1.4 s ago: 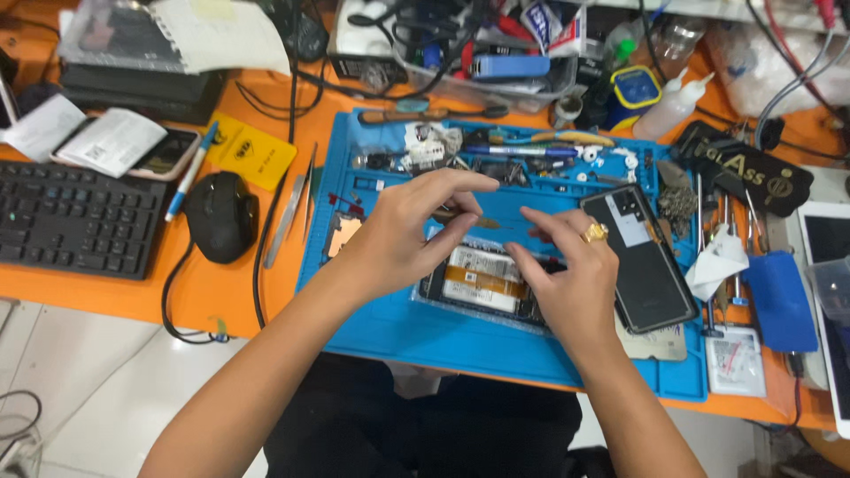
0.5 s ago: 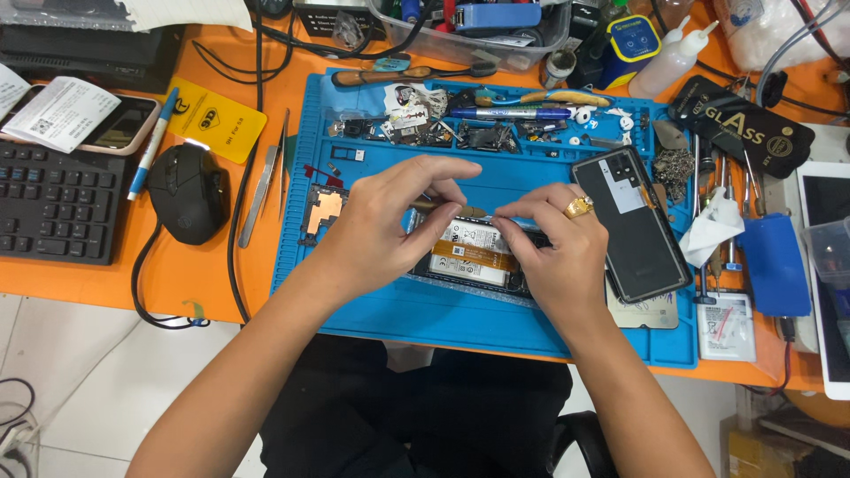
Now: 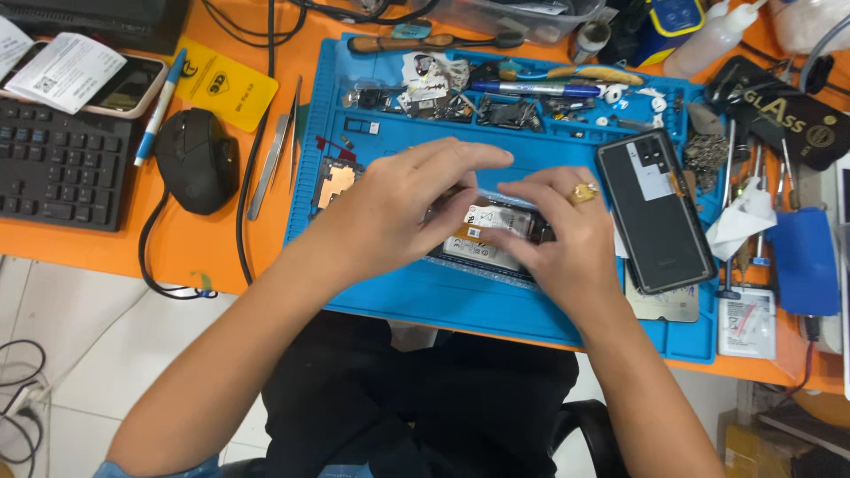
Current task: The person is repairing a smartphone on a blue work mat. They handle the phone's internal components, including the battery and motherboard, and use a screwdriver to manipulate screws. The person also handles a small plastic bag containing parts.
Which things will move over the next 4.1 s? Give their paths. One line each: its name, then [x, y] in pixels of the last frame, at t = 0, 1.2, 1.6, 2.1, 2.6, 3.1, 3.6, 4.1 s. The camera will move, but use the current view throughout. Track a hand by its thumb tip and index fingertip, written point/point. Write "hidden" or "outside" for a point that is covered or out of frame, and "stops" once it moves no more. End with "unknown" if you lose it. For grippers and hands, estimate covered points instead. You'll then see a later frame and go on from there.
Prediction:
left hand: [471, 193]/[504, 161] [412, 208]/[463, 201] [407, 215]/[467, 206] [403, 213]/[446, 204] [422, 219]/[456, 201] [428, 161]/[471, 136] [431, 108]/[461, 71] [433, 119]/[462, 71]
right hand: [483, 228]/[502, 188] [459, 263]/[446, 230] [458, 266]/[444, 228] [456, 263]/[444, 228] [456, 264]/[443, 230] [455, 265]/[442, 229] [457, 265]/[442, 230] [486, 215]/[494, 190]

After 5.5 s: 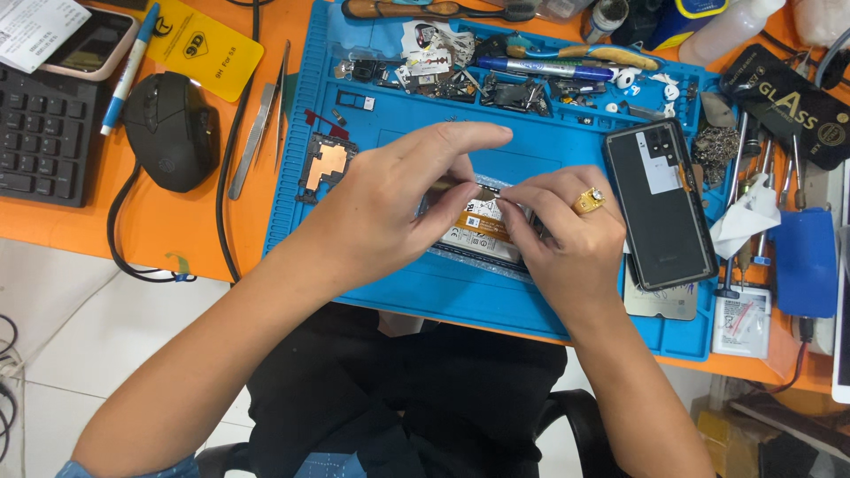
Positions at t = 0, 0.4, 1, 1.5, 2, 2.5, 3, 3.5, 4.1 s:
small brass-colored screwdriver: [442, 185] hidden hidden hidden hidden hidden hidden hidden [428, 90]
left hand: [471, 188]/[501, 136] [448, 193]/[495, 154] [405, 226]/[469, 200] [415, 231]/[454, 220] [409, 236]/[463, 235] [407, 240]/[471, 235] [408, 241]/[471, 236] [429, 147]/[473, 107] [438, 90]/[474, 52]
right hand: [503, 192]/[508, 196] [458, 244]/[483, 182] [451, 254]/[447, 220] [451, 252]/[452, 222] [452, 254]/[460, 228] [457, 255]/[452, 221] [457, 253]/[455, 224] [455, 258]/[451, 217] [500, 198]/[498, 200]

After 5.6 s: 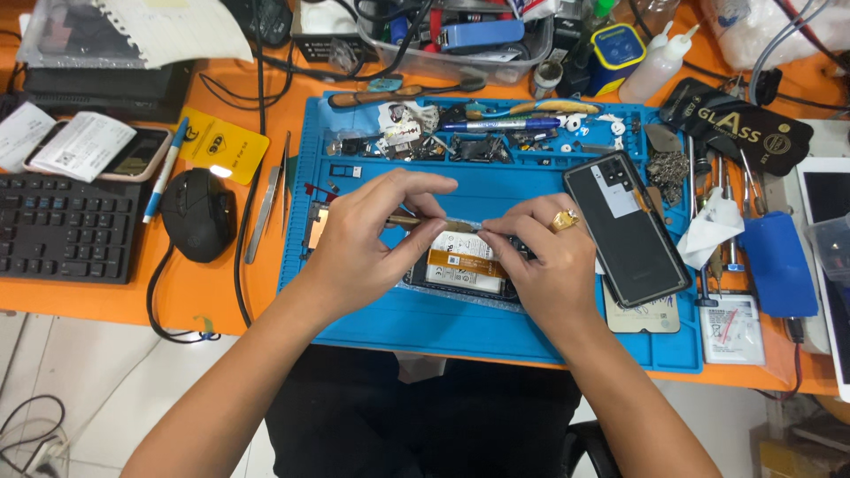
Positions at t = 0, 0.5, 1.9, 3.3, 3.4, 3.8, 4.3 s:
small brass-colored screwdriver: [417, 220] [405, 228] [324, 273] [384, 284] [387, 286] hidden hidden
left hand: [440, 223]/[453, 187] [413, 227]/[417, 196] [339, 262]/[325, 252] [398, 277]/[418, 262] [401, 279]/[417, 264] [404, 283]/[414, 268] [393, 277]/[424, 262]
right hand: [487, 226]/[486, 228] [487, 225]/[490, 228] [450, 208]/[462, 215] [430, 289]/[428, 275] [429, 286]/[431, 279] [429, 280]/[435, 278] [426, 287]/[426, 259]

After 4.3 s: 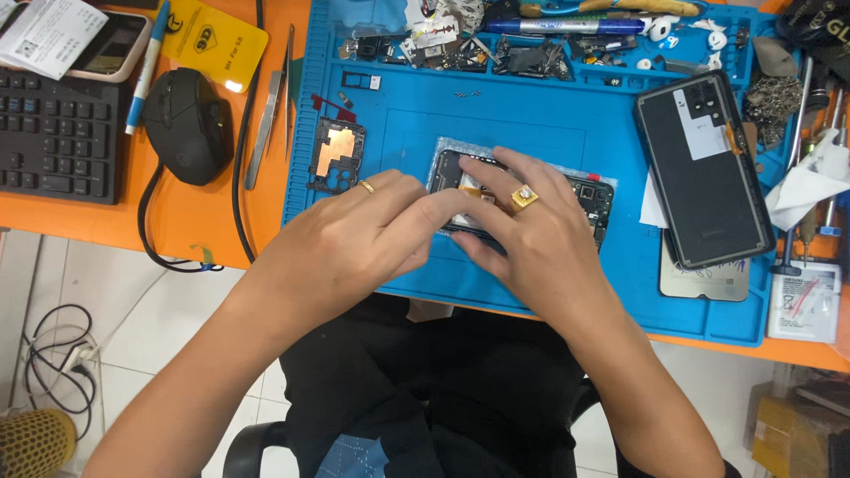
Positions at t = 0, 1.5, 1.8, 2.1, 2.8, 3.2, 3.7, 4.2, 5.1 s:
left hand: [416, 216]/[458, 200] [422, 215]/[470, 220] [433, 215]/[479, 213] [442, 224]/[493, 219] [210, 141]/[191, 108] [275, 141]/[268, 132] [292, 97]/[301, 94] [314, 99]/[308, 99] [305, 84]/[302, 74]
right hand: [453, 229]/[455, 196] [460, 231]/[464, 203] [460, 235]/[463, 197] [462, 230]/[461, 178] [464, 236]/[452, 172] [452, 241]/[451, 158] [527, 94]/[515, 77] [522, 104]/[507, 87] [489, 185]/[490, 132]

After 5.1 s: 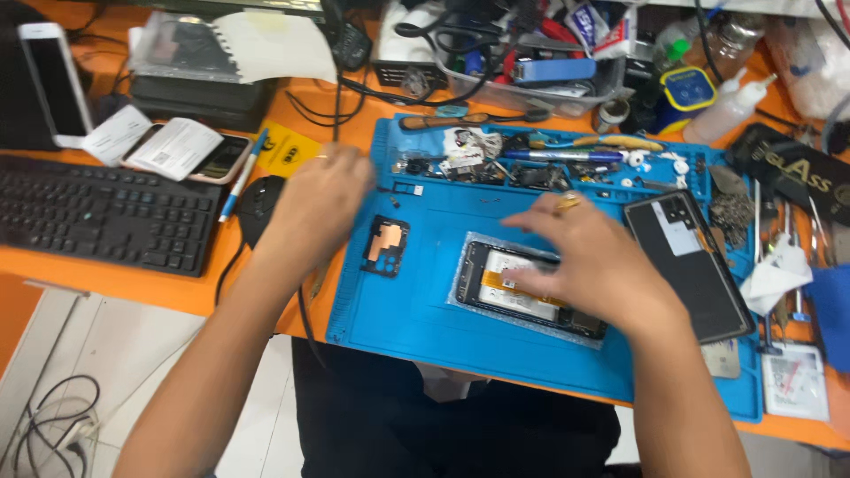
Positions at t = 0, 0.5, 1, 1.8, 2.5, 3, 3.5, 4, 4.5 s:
opened smartphone with exposed battery: [531, 289] [526, 279] [537, 222] [538, 281] [521, 291] [511, 295] [511, 295] [511, 295] [518, 284]
black motherboard cover with copper patch: [385, 246] [385, 246] [385, 246] [385, 246] [385, 246] [385, 249] [455, 269] [451, 281] [469, 286]
left hand: [364, 188]/[362, 181] [447, 262]/[449, 256] [518, 274]/[514, 237] [518, 242]/[540, 235] [505, 325]/[525, 250] [392, 287]/[401, 241] [468, 318]/[445, 227] [453, 316]/[436, 271] [467, 316]/[460, 272]
right hand: [510, 268]/[509, 227] [504, 316]/[493, 236] [511, 219]/[561, 140] [631, 164]/[611, 151] [641, 263]/[699, 209] [515, 273]/[507, 227] [471, 271]/[456, 220] [500, 243]/[493, 215] [495, 319]/[497, 284]

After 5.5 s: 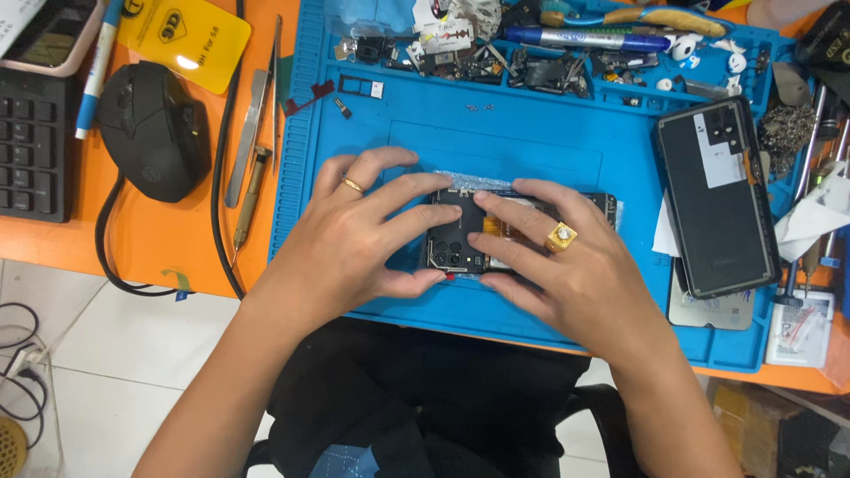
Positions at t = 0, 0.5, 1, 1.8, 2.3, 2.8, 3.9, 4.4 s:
opened smartphone with exposed battery: [521, 235] [518, 233] [536, 249] [569, 270] [556, 245] [552, 256] [545, 265] [581, 279]
black motherboard cover with copper patch: [456, 232] [456, 229] [463, 242] [505, 256] [492, 228] hidden hidden hidden
left hand: [445, 270]/[456, 208] [443, 275]/[453, 205] [448, 276]/[428, 250] [476, 261]/[489, 239] [471, 243]/[496, 204] [466, 292]/[499, 248] [537, 274]/[546, 252] [584, 297]/[598, 263]
right hand: [481, 272]/[475, 237] [468, 270]/[474, 243] [468, 271]/[495, 220] [580, 275]/[598, 249] [574, 237]/[573, 207] [565, 217]/[558, 187] [530, 258]/[532, 235] [542, 266]/[551, 245]

